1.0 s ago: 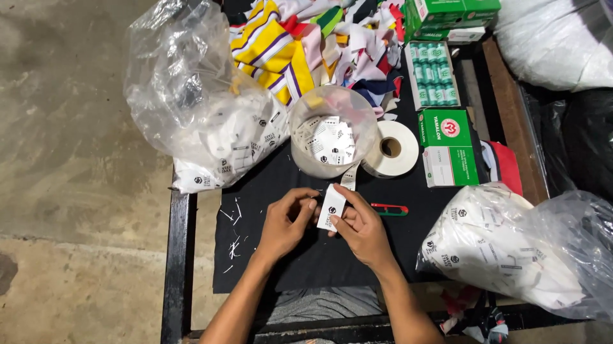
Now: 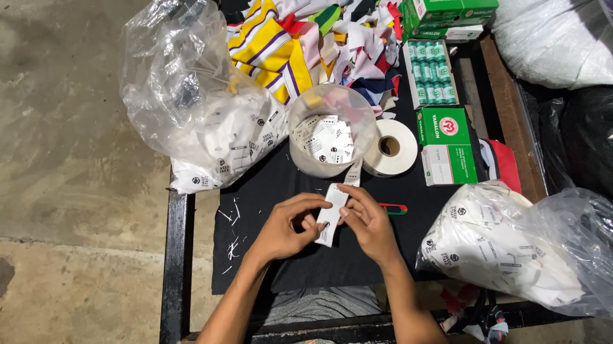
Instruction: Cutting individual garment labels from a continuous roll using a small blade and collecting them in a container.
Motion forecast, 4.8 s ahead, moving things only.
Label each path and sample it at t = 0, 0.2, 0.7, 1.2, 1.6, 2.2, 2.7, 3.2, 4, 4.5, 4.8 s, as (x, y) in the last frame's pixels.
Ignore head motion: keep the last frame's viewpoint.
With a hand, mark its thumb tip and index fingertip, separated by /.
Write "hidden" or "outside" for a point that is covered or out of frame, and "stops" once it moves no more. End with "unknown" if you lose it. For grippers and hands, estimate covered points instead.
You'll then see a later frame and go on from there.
white printed label strip: (332, 212) (337, 212) (336, 202) (333, 208) (333, 207) (338, 208) (342, 200) (343, 209) stops
red and green thread snips: (391, 209) (391, 209) (391, 209) (391, 209) (374, 214) (371, 199) (363, 207) (366, 209) (361, 218) (359, 216) (357, 215)
left hand: (322, 224)/(329, 204) (324, 238)/(335, 195) (325, 210)/(325, 188) (334, 214)/(336, 194) (334, 216)/(338, 193) (330, 224)/(339, 203) (337, 218)/(343, 197) (339, 218)/(344, 207) (340, 225)/(343, 209) (335, 219)/(340, 205) (339, 223)/(342, 206)
right hand: (341, 211)/(338, 185) (344, 208)/(343, 183) (337, 217)/(336, 185) (356, 215)/(349, 188) (370, 222)/(371, 205) (379, 201)/(365, 195) (361, 216)/(350, 207) (367, 217)/(355, 212) (364, 224)/(354, 226) (361, 221)/(351, 223) (359, 221)/(349, 221)

